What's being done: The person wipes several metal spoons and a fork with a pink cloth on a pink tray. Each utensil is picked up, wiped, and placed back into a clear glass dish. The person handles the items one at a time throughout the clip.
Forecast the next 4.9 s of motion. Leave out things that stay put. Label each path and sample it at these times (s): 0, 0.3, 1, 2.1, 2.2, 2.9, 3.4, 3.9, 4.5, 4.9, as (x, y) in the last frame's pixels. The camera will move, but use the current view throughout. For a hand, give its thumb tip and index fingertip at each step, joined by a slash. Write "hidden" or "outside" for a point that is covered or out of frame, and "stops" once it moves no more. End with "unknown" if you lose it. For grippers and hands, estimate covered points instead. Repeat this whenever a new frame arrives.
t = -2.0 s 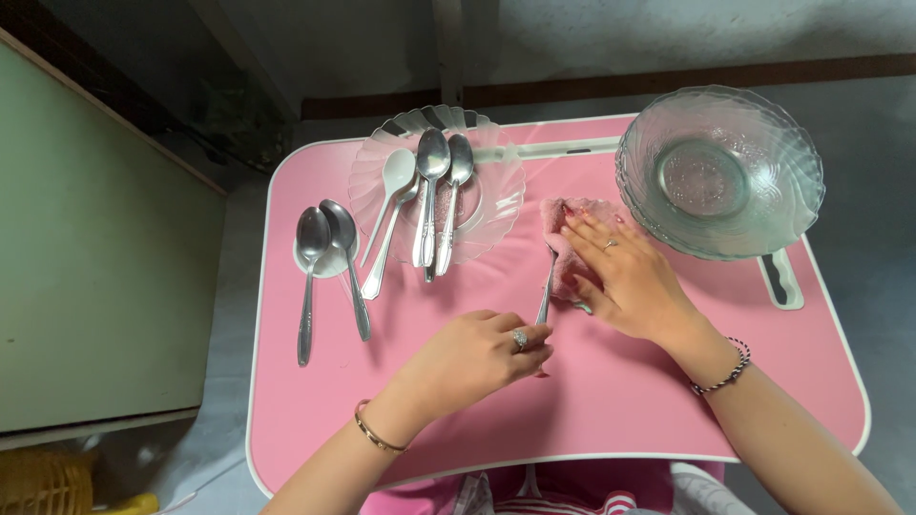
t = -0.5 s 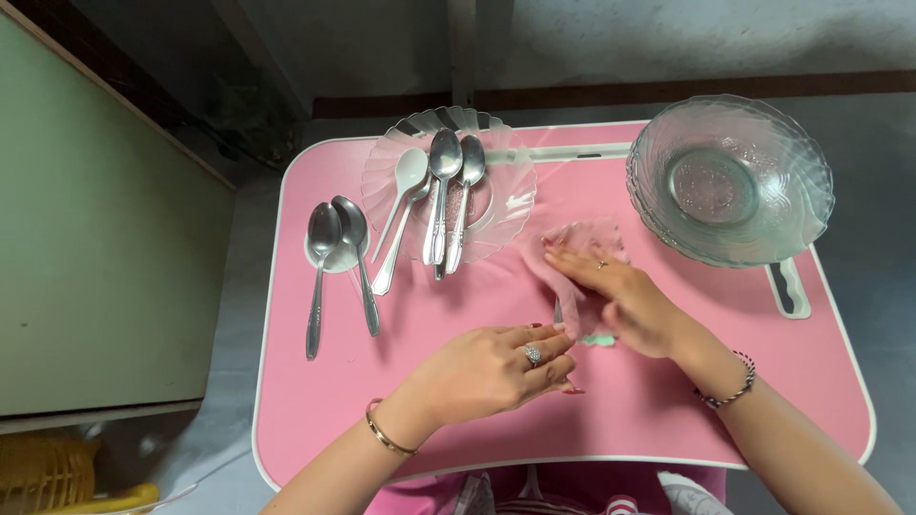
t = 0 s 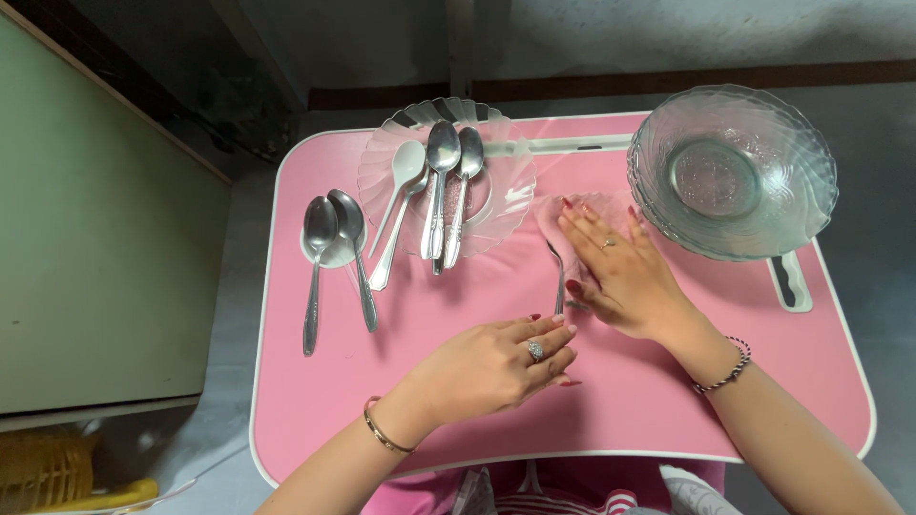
pink cloth: (577, 237) (571, 248) (577, 238) (559, 344) (563, 344) (575, 271) (585, 246) (550, 259) (568, 237) (577, 232)
round-bowled metal spoon: (560, 289) (555, 295) (557, 288) (565, 269) (567, 268) (571, 316) (578, 309) (557, 312) (569, 307) (577, 303)
left hand: (563, 381)/(570, 349) (566, 377)/(574, 350) (558, 371)/(567, 357) (550, 356)/(576, 307) (570, 363)/(581, 318) (563, 355)/(566, 359) (562, 354)/(568, 367) (578, 371)/(571, 380) (565, 373)/(576, 384) (570, 362)/(581, 370)
right hand: (562, 293)/(558, 218) (574, 328)/(546, 241) (551, 298)/(554, 221) (629, 471)/(530, 346) (632, 463)/(538, 345) (576, 317)/(555, 250) (574, 320)/(553, 257) (590, 363)/(545, 264) (554, 314)/(545, 243) (582, 307)/(557, 242)

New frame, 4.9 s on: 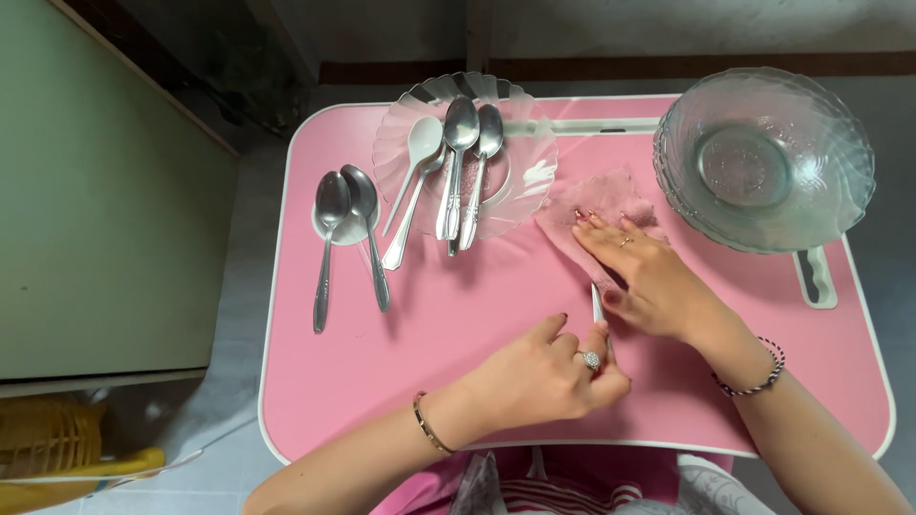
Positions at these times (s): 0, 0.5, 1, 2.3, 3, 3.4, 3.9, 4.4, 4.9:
pink cloth: (595, 222) (591, 217) (592, 218) (568, 243) (633, 208) (588, 222) (590, 231) (597, 231) (598, 234)
round-bowled metal spoon: (595, 295) (588, 282) (567, 275) (565, 277) (567, 239) (545, 233) (541, 248) (556, 286) (567, 306)
left hand: (586, 355)/(598, 363) (600, 344)/(588, 361) (597, 344)/(556, 333) (564, 322)/(561, 311) (537, 289)/(515, 307) (521, 291)/(512, 321) (541, 322)/(525, 310) (546, 346)/(553, 304) (555, 372)/(561, 335)
right hand: (600, 299)/(573, 231) (597, 271)/(570, 225) (590, 268)/(570, 219) (616, 354)/(554, 242) (666, 223)/(663, 196) (593, 254)/(579, 219) (600, 244)/(576, 221) (580, 275)/(576, 233) (565, 277)/(563, 224)

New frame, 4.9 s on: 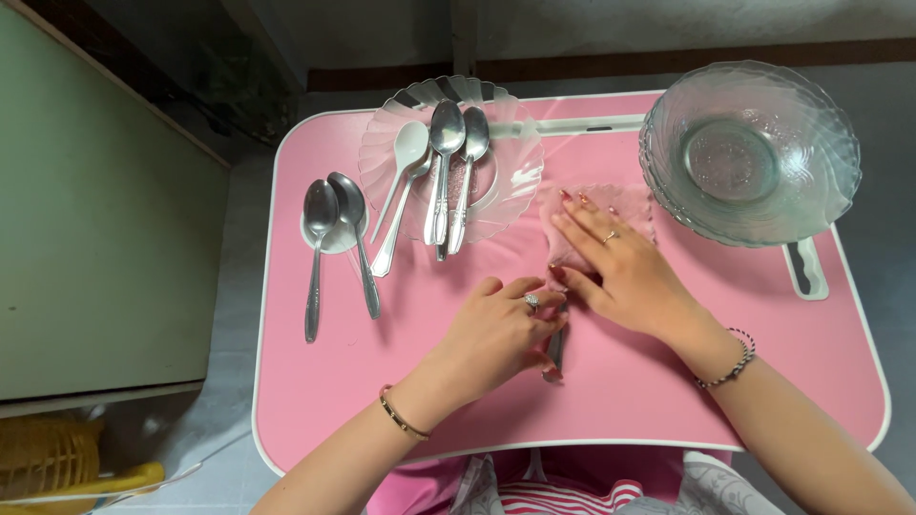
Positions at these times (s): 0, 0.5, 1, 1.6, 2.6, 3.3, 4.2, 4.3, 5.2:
round-bowled metal spoon: (563, 302) (560, 310) (558, 308) (560, 298) (558, 310) (561, 303) (558, 293) (560, 290) (558, 284)
left hand: (552, 369)/(557, 331) (549, 383)/(547, 338) (546, 384)/(553, 330) (538, 383)/(550, 328) (546, 399)/(548, 325) (542, 388)/(551, 326) (532, 367)/(548, 313) (533, 364)/(550, 292) (531, 351)/(538, 243)
right hand: (560, 273)/(557, 219) (565, 269)/(542, 233) (574, 253)/(546, 229) (582, 249)/(567, 213) (578, 279)/(540, 256) (584, 260)/(559, 232) (583, 249)/(564, 218) (585, 249)/(567, 218) (582, 281)/(548, 256)

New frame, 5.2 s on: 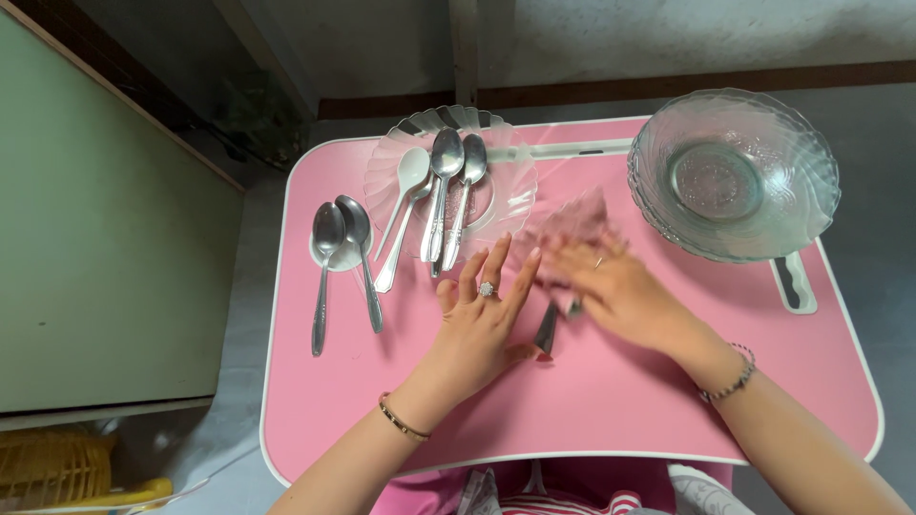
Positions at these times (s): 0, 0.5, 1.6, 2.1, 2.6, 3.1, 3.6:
pink cloth: (570, 239) (572, 247) (586, 234) (590, 233) (587, 229) (575, 264) (577, 261)
round-bowled metal spoon: (555, 293) (551, 272) (561, 261) (538, 257) (525, 227) (473, 205) (461, 195)
left hand: (531, 359)/(535, 254) (531, 339)/(538, 244) (557, 328)/(535, 309) (532, 300)/(528, 310) (503, 306)/(525, 297) (484, 264)/(489, 258) (510, 275)/(485, 230)
right hand: (578, 291)/(546, 267) (565, 286)/(539, 261) (590, 257)/(573, 228) (597, 253)/(580, 230) (598, 254)/(583, 230) (568, 313)/(562, 276) (547, 322)/(540, 254)

